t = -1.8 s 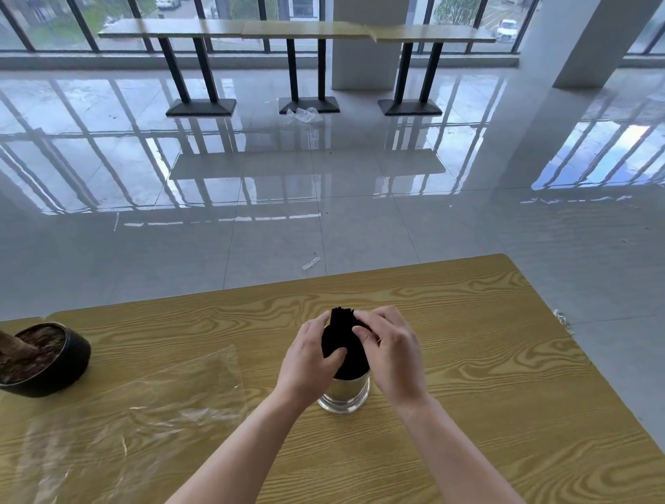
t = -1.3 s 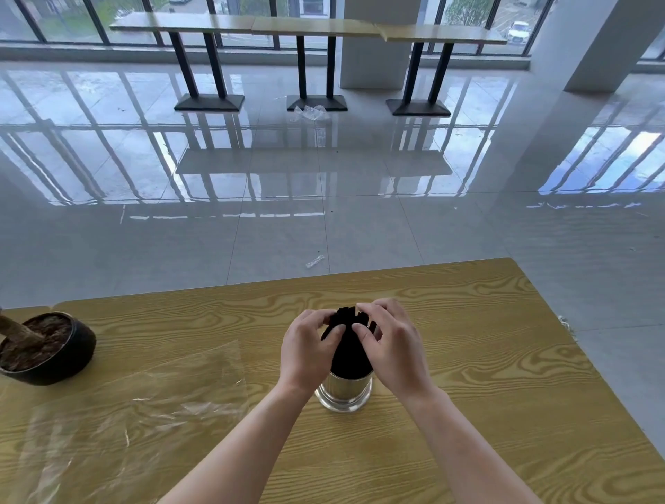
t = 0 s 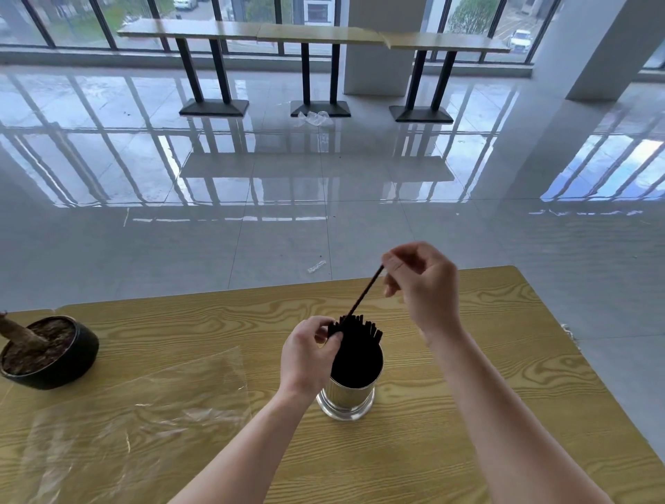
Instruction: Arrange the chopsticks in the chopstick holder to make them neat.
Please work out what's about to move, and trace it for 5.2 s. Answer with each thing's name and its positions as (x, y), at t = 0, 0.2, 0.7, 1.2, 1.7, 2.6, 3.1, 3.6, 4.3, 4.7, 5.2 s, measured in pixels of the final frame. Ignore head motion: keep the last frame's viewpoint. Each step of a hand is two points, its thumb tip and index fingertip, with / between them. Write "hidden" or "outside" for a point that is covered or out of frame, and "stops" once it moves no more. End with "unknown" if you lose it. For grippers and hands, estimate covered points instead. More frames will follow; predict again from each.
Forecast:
single black chopstick: (365, 292) (362, 270) (329, 316) hidden hidden hidden hidden hidden hidden hidden hidden
single black chopstick: hidden hidden hidden hidden hidden hidden (380, 276) (338, 305) (312, 323) (321, 325) (331, 328)
left hand: (340, 334)/(339, 323) (336, 329)/(318, 306) (323, 305)/(328, 310) (345, 340)/(339, 357) (344, 339)/(332, 339) (335, 345)/(336, 317) (348, 330)/(353, 331) (315, 297)/(318, 298) (304, 312)/(308, 313) (328, 331)/(333, 330) (338, 342)/(336, 338)
right hand: (385, 257)/(388, 260) (428, 262)/(433, 257) (381, 350)/(383, 340) (365, 311)/(365, 301) (368, 314)/(364, 314) (365, 307)/(362, 308) (442, 250)/(439, 242) (396, 333)/(395, 324) (376, 305)/(371, 299) (362, 315)/(355, 320) (370, 284)/(366, 292)

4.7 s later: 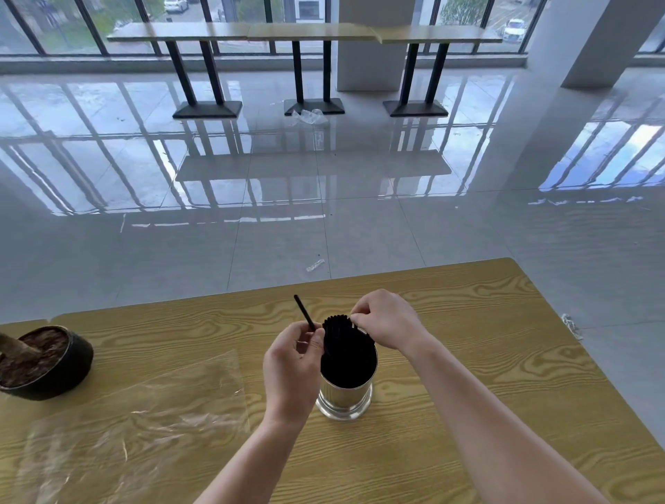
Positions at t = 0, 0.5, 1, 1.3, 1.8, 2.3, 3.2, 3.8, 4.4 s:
single black chopstick: hidden (356, 310) (348, 311) (324, 319) hidden hidden hidden hidden hidden
left hand: (320, 332)/(324, 331) (331, 342)/(329, 338) (349, 335)/(345, 328) (315, 309)/(324, 318) (348, 344)/(339, 352) (333, 342)/(312, 322) (304, 367)/(312, 342) (339, 352)/(321, 325) (334, 341)/(322, 317)
right hand: (355, 314)/(348, 319) (361, 283)/(358, 290) (413, 312)/(412, 306) (379, 348)/(376, 344) (363, 335)/(368, 308) (357, 331)/(354, 313) (379, 365)/(371, 324) (357, 348)/(365, 314) (344, 337)/(341, 312)

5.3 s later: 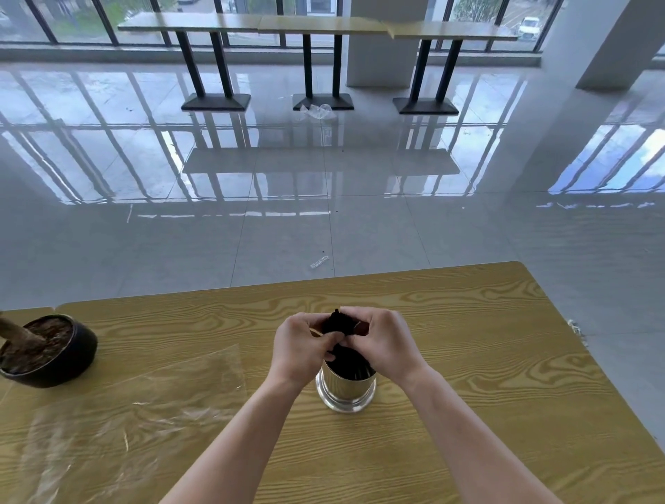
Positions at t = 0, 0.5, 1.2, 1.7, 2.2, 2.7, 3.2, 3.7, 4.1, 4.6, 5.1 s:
left hand: (340, 335)/(346, 323) (340, 335)/(325, 304) (338, 331)/(325, 298) (338, 326)/(332, 314) (338, 327)/(328, 307) (337, 327)/(333, 309) (336, 328)/(323, 310) (332, 328)/(323, 313) (337, 323)/(333, 321) (329, 325)/(325, 314) (323, 330)/(323, 322)
right hand: (340, 339)/(339, 306) (337, 340)/(345, 300) (343, 332)/(345, 296) (355, 324)/(364, 299) (358, 324)/(352, 302) (353, 313)/(353, 307) (365, 326)/(372, 307) (360, 320)/(366, 303) (361, 319)/(364, 305) (363, 320)/(370, 297) (369, 326)/(369, 314)

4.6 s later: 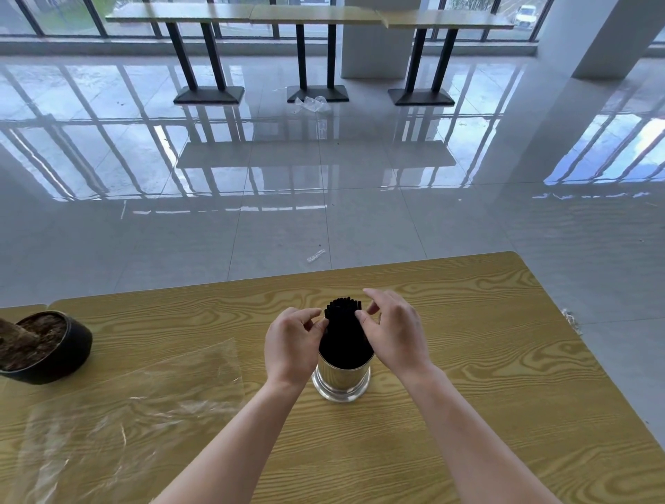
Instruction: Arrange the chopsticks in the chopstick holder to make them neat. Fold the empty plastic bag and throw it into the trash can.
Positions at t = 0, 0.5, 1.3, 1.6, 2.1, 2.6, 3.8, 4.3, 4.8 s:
bunch of black chopsticks: (343, 326) (343, 326) (355, 320) (355, 320) (355, 320) (355, 320) (355, 320) (355, 320) hidden
clear plastic bag: (131, 420) (131, 420) (131, 420) (131, 420) (131, 420) (137, 469) (97, 471) (82, 501) outside
left hand: (324, 317)/(320, 307) (318, 322)/(317, 314) (218, 359)/(199, 320) (124, 409)/(101, 372) (48, 499)/(12, 479) outside outside outside outside
right hand: (358, 311)/(364, 288) (363, 317)/(364, 306) (271, 340)/(272, 314) (210, 371)/(211, 346) (205, 414)/(228, 391) (226, 447)/(233, 447) outside (138, 485)/(140, 492) outside

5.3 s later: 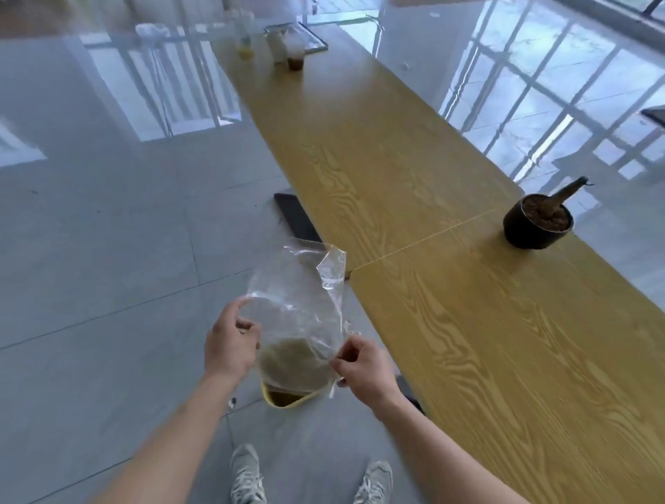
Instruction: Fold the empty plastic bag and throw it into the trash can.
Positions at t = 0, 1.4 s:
clear plastic bag: (296, 317) (304, 364)
left hand: (255, 326)/(252, 299) (291, 365)/(300, 346)
right hand: (334, 361)/(340, 364) (306, 382)/(307, 375)

